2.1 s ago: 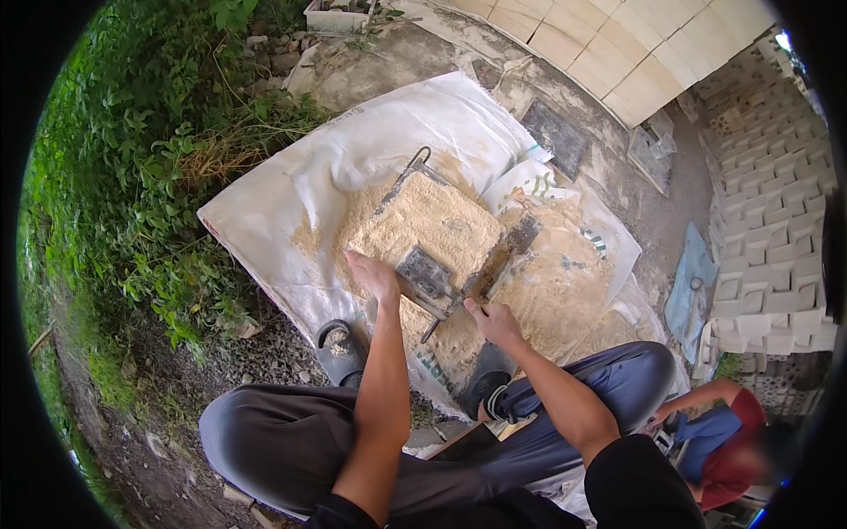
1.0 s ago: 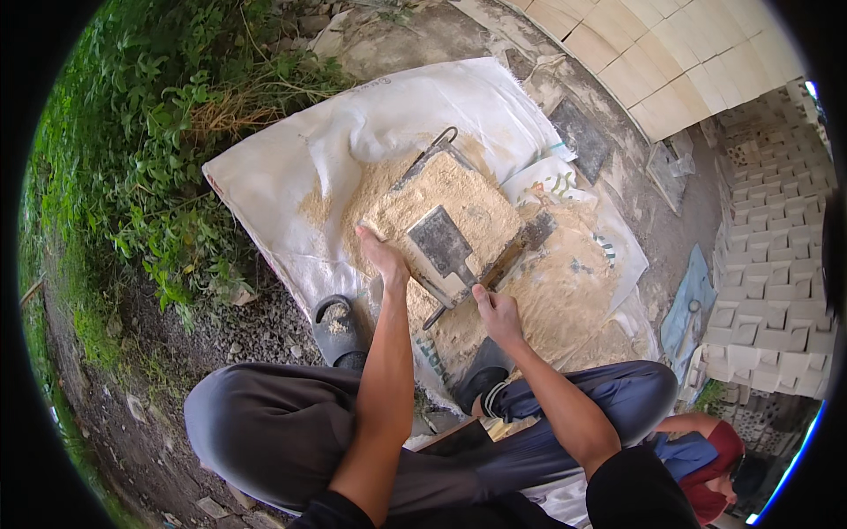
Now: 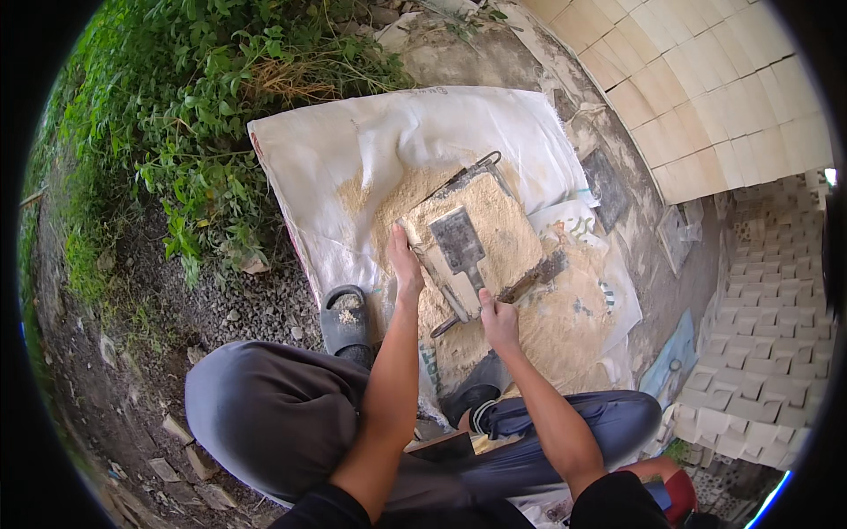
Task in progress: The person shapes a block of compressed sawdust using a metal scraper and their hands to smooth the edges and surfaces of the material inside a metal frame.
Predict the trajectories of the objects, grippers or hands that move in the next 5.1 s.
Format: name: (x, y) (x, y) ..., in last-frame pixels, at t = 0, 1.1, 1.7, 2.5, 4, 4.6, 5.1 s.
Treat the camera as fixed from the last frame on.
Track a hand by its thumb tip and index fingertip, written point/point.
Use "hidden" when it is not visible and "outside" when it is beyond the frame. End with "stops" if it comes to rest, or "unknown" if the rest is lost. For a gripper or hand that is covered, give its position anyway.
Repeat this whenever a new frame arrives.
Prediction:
flat metal tamping paddle with long handle: (466, 258) (565, 212) (454, 262) (457, 258) (428, 263) (457, 252) (480, 244)
left hand: (393, 228)/(407, 223) (488, 286)/(489, 255) (405, 219)/(400, 221) (405, 219)/(400, 224) (401, 219)/(401, 220) (405, 218)/(406, 224) (432, 235)/(399, 224)
right hand: (483, 294)/(486, 323) (550, 267)/(531, 298) (441, 296)/(420, 319) (449, 291)/(431, 320) (431, 290)/(423, 322) (462, 282)/(449, 315) (493, 275)/(496, 304)

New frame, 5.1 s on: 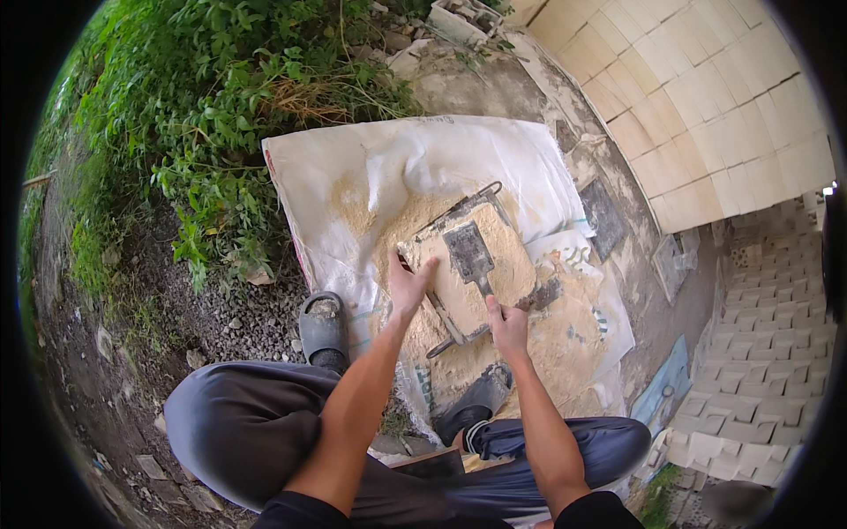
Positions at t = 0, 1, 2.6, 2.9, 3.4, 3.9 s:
flat metal tamping paddle with long handle: (476, 268) (655, 219) (657, 232) (649, 228) stops
left hand: (431, 258)/(399, 246) (525, 277)/(516, 248) (441, 320)/(439, 289) (449, 324)/(449, 293) (444, 312)/(436, 281) (463, 298)/(462, 266)
right hand: (488, 298)/(490, 326) (664, 249)/(634, 293) (658, 245)/(622, 280) (652, 243)/(618, 279) (644, 240)/(612, 276) (643, 242)/(613, 280)

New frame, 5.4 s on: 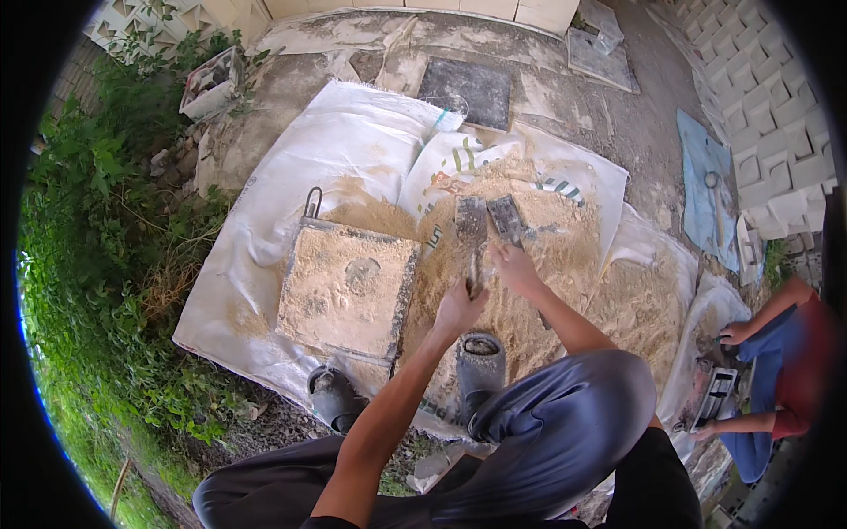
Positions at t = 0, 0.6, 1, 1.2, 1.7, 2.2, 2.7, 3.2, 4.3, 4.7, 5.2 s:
flat metal tamping paddle with long handle: (511, 235) (508, 234) (508, 234) (508, 234) (508, 234) (509, 232) (511, 219) (458, 125) (410, 275) (413, 277) (415, 265)
small metal trowel: (472, 238) (480, 293) (475, 318) (476, 305) (353, 262) (460, 266) stops
left hand: (482, 292)/(467, 287) (441, 361)/(423, 338) (441, 335)/(426, 317) (454, 317)/(440, 297) (331, 282)/(312, 265) (355, 254)/(322, 238) (343, 269)/(314, 252) (403, 263)/(395, 240) (371, 296)/(346, 267) stops
right hand: (489, 253)/(498, 257) (512, 307)/(506, 291) (506, 323)/(494, 311) (513, 314)/(506, 297) (415, 281)/(407, 255) (506, 260)/(521, 239) (534, 244)/(542, 250) (508, 171)/(519, 209) (434, 295)/(452, 316) (434, 293)/(450, 316) (437, 282)/(453, 309)

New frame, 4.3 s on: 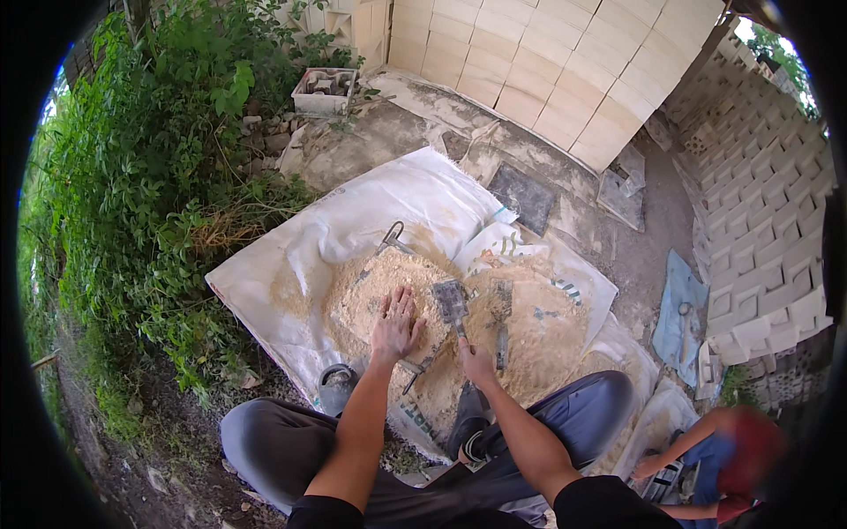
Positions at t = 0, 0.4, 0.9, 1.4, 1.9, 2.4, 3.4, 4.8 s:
left hand: (424, 318)/(411, 290) (425, 319)/(413, 292) (425, 318)/(415, 290) (422, 320)/(412, 293) (410, 313)/(399, 289) (374, 308)/(355, 292) stops
right hand: (465, 336)/(469, 359) (469, 333)/(469, 357) (472, 326)/(474, 352) (466, 339)/(467, 365) (462, 334)/(467, 358) (456, 331)/(461, 358) (461, 344)/(469, 368) (473, 322)/(482, 346)

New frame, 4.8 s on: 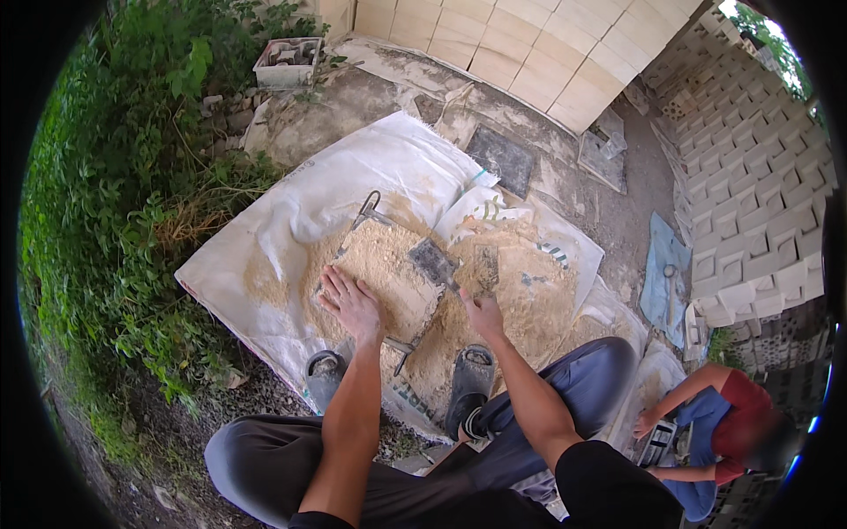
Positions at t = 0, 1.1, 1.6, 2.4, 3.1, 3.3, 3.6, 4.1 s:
flat metal tamping paddle with long handle: (442, 272) (438, 288) (425, 293) (490, 206) (498, 198) (500, 200) (490, 205) (473, 270)
right hand: (463, 291)/(473, 316) (453, 302)/(473, 323) (449, 307)/(471, 330) (517, 230)/(517, 278) (512, 225)/(506, 272) (513, 224)/(507, 270) (500, 237)/(491, 278) (469, 283)/(464, 297)

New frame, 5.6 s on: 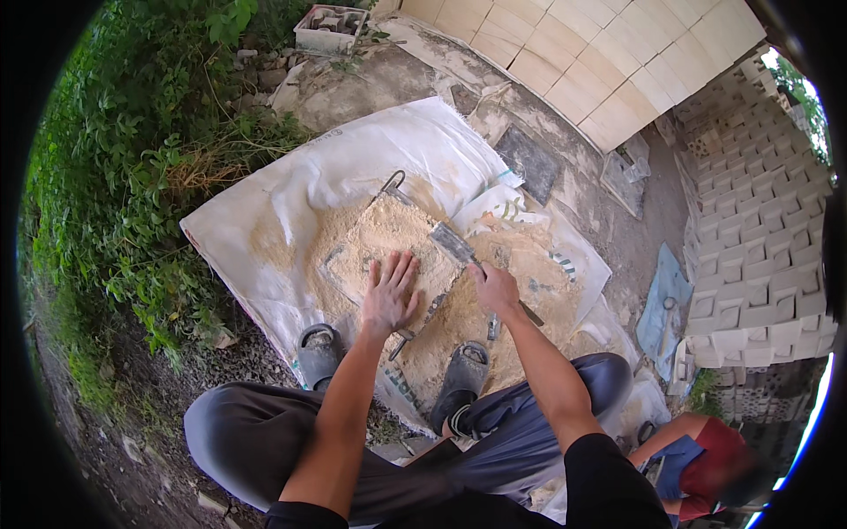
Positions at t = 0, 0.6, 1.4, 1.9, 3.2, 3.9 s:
flat metal tamping paddle with long handle: (463, 255) (465, 246) (516, 252) (475, 278) (441, 312) (423, 315)
left hand: (419, 292)/(414, 258) (418, 292)/(412, 259) (453, 307)/(466, 284) (391, 260)/(380, 228) (397, 255)/(388, 227) (347, 233)/(347, 246)
right hand: (473, 266)/(486, 278) (473, 258)/(485, 271) (519, 261)/(499, 282) (480, 284)/(476, 312) (451, 315)/(467, 337) (432, 319)/(450, 342)

